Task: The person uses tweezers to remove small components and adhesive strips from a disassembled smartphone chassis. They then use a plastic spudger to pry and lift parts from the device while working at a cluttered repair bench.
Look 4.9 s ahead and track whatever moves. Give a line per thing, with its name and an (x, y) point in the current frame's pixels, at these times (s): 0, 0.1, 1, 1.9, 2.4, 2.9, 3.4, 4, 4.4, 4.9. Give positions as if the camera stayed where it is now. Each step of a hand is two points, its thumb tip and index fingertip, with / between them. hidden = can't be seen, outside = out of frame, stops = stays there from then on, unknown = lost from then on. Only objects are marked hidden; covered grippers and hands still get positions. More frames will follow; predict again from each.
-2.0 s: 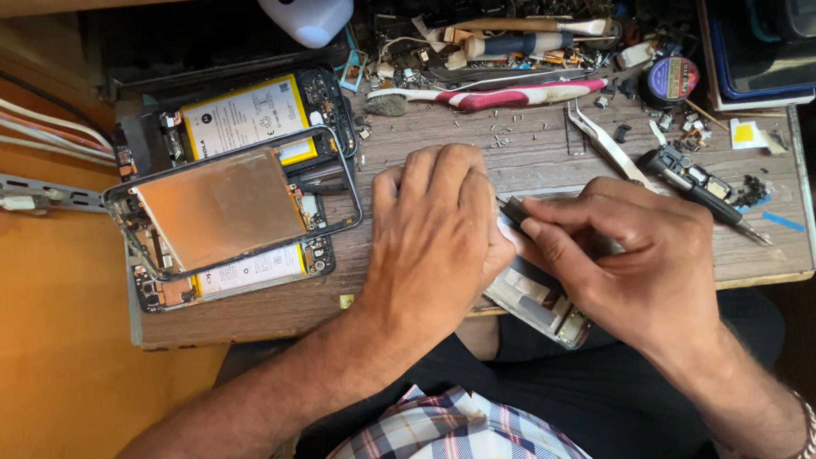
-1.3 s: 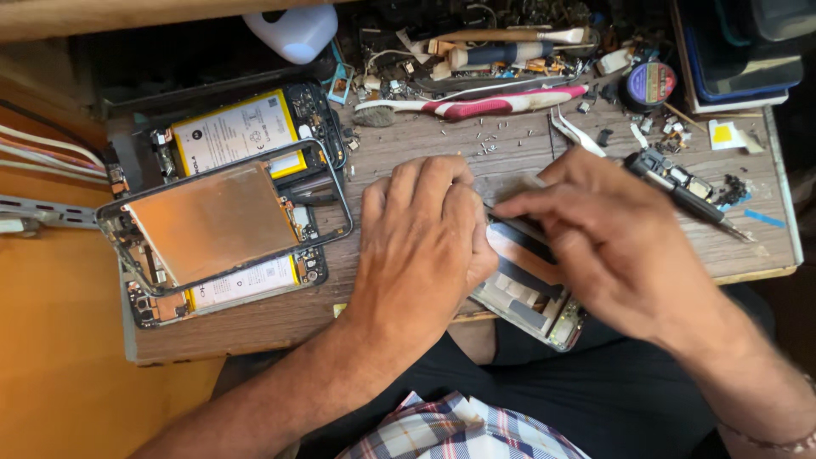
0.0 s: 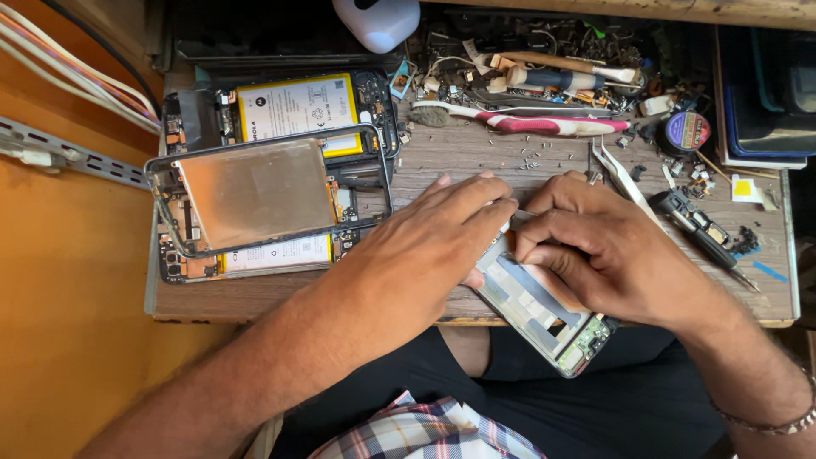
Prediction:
smartphone chassis with green circuit board: (529, 293) (530, 294) (513, 291) (513, 299) (517, 303) (531, 400) outside outside outside outside
small flat razor blade: (524, 215) (526, 213) hidden (588, 225) stops
left hand: (464, 275)/(508, 203) (457, 279)/(507, 207) (449, 269)/(494, 199) (462, 274)/(512, 164) (480, 282)/(510, 165) (528, 348)/(534, 273) outside outside outside outside
right hand: (526, 269)/(521, 257) (526, 265)/(520, 253) (539, 268)/(532, 265) (517, 260)/(509, 232) (521, 259)/(534, 248) (575, 366)/(582, 368) outside outside outside outside

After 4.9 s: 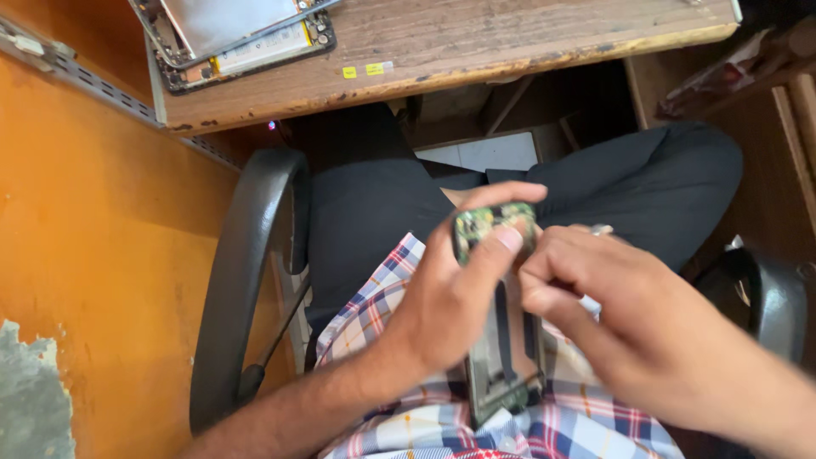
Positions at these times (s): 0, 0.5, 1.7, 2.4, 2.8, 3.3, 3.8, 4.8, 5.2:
smartphone chassis with green circuit board: (502, 315) (497, 310) (512, 338) (506, 319) (505, 313) (477, 271) (457, 262) (442, 256) (453, 263)
small flat razor blade: outside outside outside outside outside hidden hidden outside (507, 249)
left hand: (511, 232)/(537, 194) (503, 230)/(540, 185) (526, 283)/(581, 241) (505, 257)/(559, 206) (503, 273)/(554, 195) (468, 250)/(508, 223) (448, 231)/(483, 210) (432, 226)/(464, 190) (443, 246)/(481, 207)
right hand: (535, 305)/(551, 298) (532, 303)/(535, 258) (529, 337)/(542, 335) (631, 339)/(633, 319) (575, 39)/(567, 22) (461, 14)/outside outside (546, 13)/(558, 3) (513, 265)/(523, 235)

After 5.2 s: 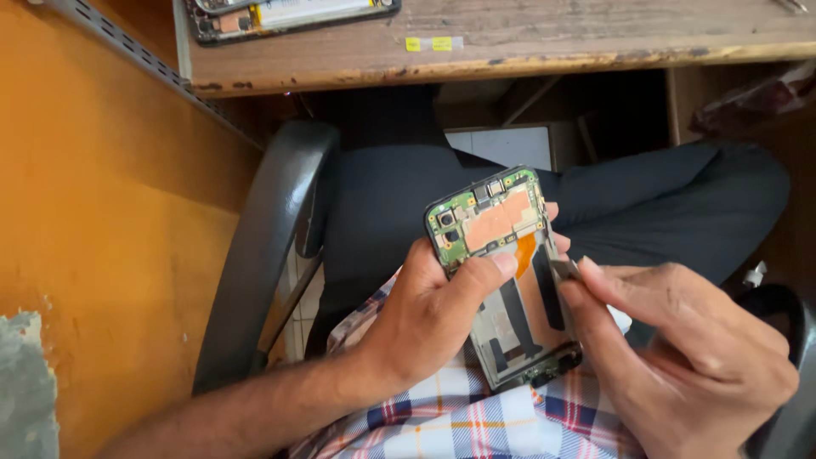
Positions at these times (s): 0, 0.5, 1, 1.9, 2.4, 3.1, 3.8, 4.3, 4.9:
smartphone chassis with green circuit board: (504, 279) (498, 289) (499, 293) (505, 300) (506, 301) (498, 297) stops
small flat razor blade: (564, 269) (538, 278) (536, 282) (543, 300) (546, 311) (546, 333) (549, 347) (553, 356) (552, 359)
left hand: (497, 259)/(541, 218) (492, 263)/(536, 229) (499, 270)/(542, 232) (504, 281)/(543, 243) (502, 277)/(546, 246) (498, 272)/(537, 245) stops
right hand: (575, 290)/(597, 258) (553, 292)/(567, 270) (551, 295)/(563, 273) (557, 316)/(568, 294) (560, 329)/(571, 315) (560, 352)/(567, 333) (561, 358)/(567, 351) (568, 374)/(571, 356) (568, 390)/(568, 358)

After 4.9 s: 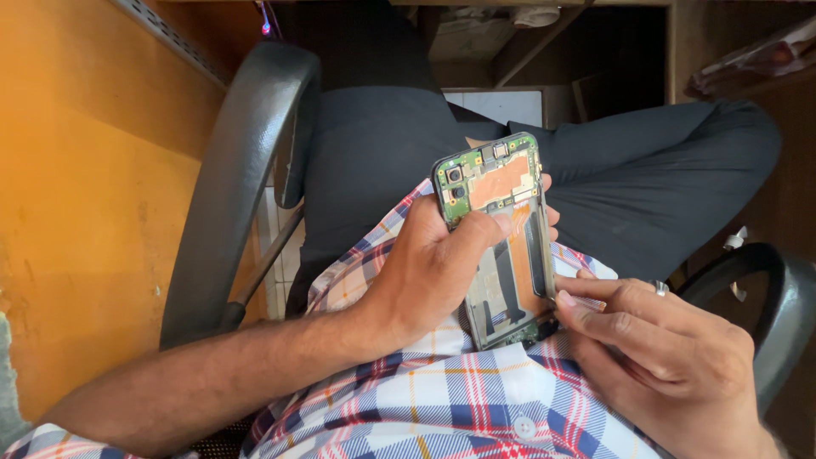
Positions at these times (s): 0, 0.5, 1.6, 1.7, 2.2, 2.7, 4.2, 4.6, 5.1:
smartphone chassis with green circuit board: (497, 244) (494, 240) (495, 236) (493, 234) (489, 234) (499, 230) (530, 229) (522, 232) (523, 231)
small flat razor blade: (549, 303) (552, 304) (560, 305) (595, 297) (589, 265) (614, 253) (576, 199) (557, 204) (557, 201)
left hand: (499, 216)/(536, 191) (499, 215)/(537, 189) (500, 215)/(539, 186) (496, 212)/(537, 178) (486, 206)/(526, 171) (493, 206)/(535, 169) (531, 202)/(571, 164) (524, 199)/(554, 158) (527, 197)/(555, 162)
right hand: (563, 337)/(565, 304) (565, 333)/(569, 310) (581, 324)/(587, 306) (608, 309)/(610, 295) (569, 294)/(569, 252) (601, 264)/(607, 227) (606, 200)/(605, 179) (585, 199)/(569, 184) (581, 198)/(561, 178)

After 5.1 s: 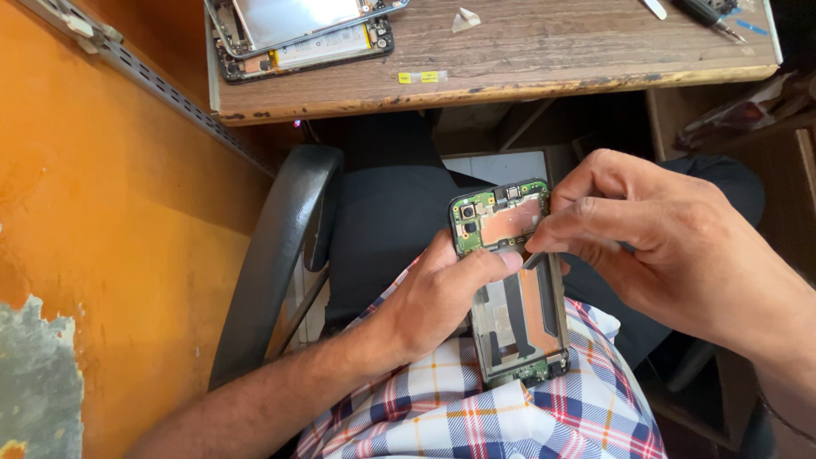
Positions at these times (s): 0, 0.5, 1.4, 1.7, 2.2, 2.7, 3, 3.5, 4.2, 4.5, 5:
smartphone chassis with green circuit board: (510, 284) (503, 279) (519, 279) (520, 281) (524, 284) (524, 286) stops
small flat razor blade: (534, 259) (554, 260) (578, 270) (576, 275) (572, 277) (567, 278) (564, 280) (569, 280) (569, 282) (568, 283) (561, 286)
left hand: (508, 256)/(536, 221) (503, 250)/(539, 222) (514, 253)/(546, 213) (516, 257)/(545, 213) (521, 265)/(552, 221) (521, 267)/(550, 226) (517, 265)/(547, 228) (519, 263)/(550, 227) (521, 261)/(553, 230) (518, 262)/(550, 228) (525, 265)/(551, 232)
right hand: (555, 255)/(536, 240) (585, 260)/(573, 216) (587, 290)/(601, 262) (588, 293)/(599, 265) (583, 294)/(586, 267) (581, 290)/(578, 269) (579, 287)/(573, 272) (583, 293)/(584, 275) (581, 295)/(585, 274) (580, 300)/(581, 277) (576, 294)/(570, 284)

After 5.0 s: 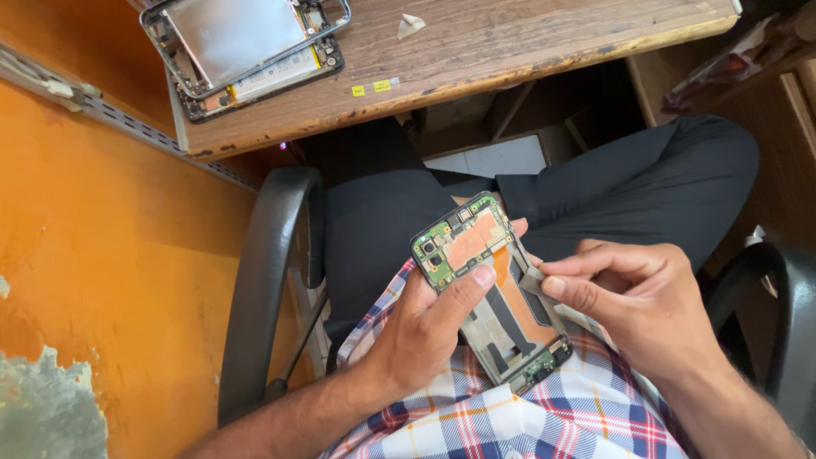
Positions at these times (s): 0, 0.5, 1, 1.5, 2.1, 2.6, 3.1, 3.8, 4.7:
smartphone chassis with green circuit board: (491, 293) (494, 291) (501, 292) (548, 284) (520, 304) (491, 276) (485, 275) (478, 300) (487, 313)
small flat razor blade: (533, 280) (538, 278) (549, 268) (636, 277) (570, 35) (516, 36) (516, 36) hidden hidden
silver curved tweezers: hidden hidden outside outside outside outside hidden hidden (605, 360)
left hand: (483, 269)/(512, 230) (485, 269)/(515, 227) (495, 270)/(522, 223) (559, 296)/(519, 181) (508, 313)/(503, 195) (471, 290)/(466, 178) (459, 293)/(464, 174) (459, 310)/(493, 195) (471, 327)/(500, 206)
right hand: (554, 286)/(547, 276) (559, 280)/(553, 266) (572, 278)/(574, 250) (652, 276)/(647, 249) (577, 41)/(580, 27) outside unknown

